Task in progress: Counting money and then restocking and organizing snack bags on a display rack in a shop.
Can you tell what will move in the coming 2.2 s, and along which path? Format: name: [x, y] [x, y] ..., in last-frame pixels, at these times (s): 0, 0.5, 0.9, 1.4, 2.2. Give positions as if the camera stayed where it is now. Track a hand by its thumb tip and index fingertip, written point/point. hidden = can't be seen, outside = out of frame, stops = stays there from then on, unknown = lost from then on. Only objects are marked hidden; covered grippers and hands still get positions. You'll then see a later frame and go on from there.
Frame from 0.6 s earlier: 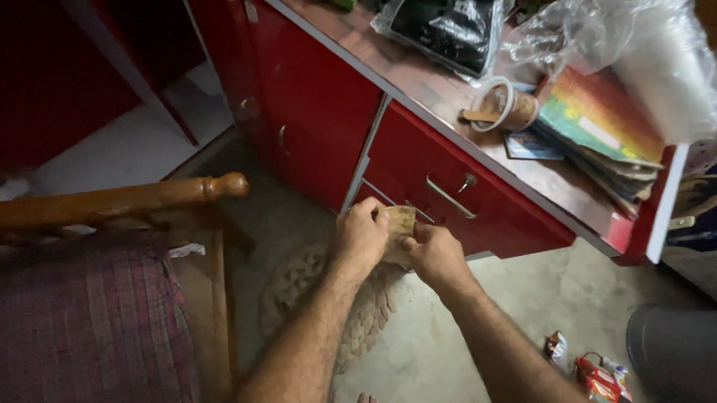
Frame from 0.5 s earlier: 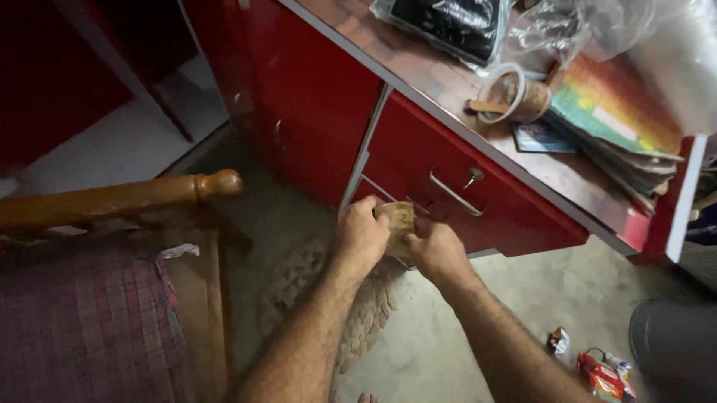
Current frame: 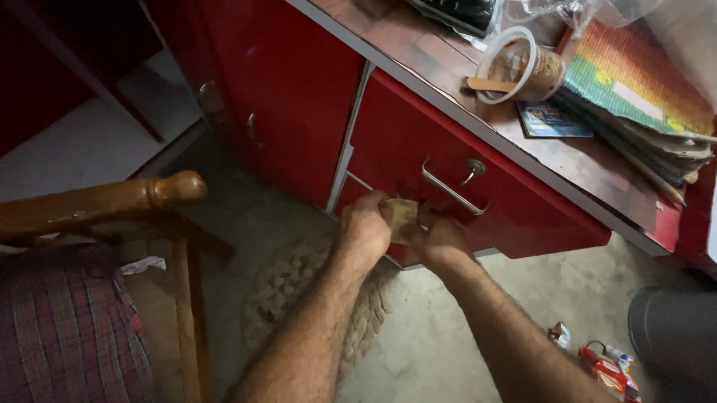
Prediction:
bunch of banknotes: [401, 218] [395, 229] [384, 249] [395, 217] [394, 223]
red cash drawer with metal handle: [381, 201] [401, 237] [425, 242] [418, 267] [418, 267]
left hand: [385, 207]/[382, 201] [380, 221]/[382, 215] [378, 233]/[370, 225] [375, 221]/[371, 216] [373, 231]/[368, 227]
right hand: [405, 229]/[404, 221] [422, 225]/[409, 214] [382, 260]/[379, 275] [423, 238]/[429, 243] [367, 300]/[384, 270]

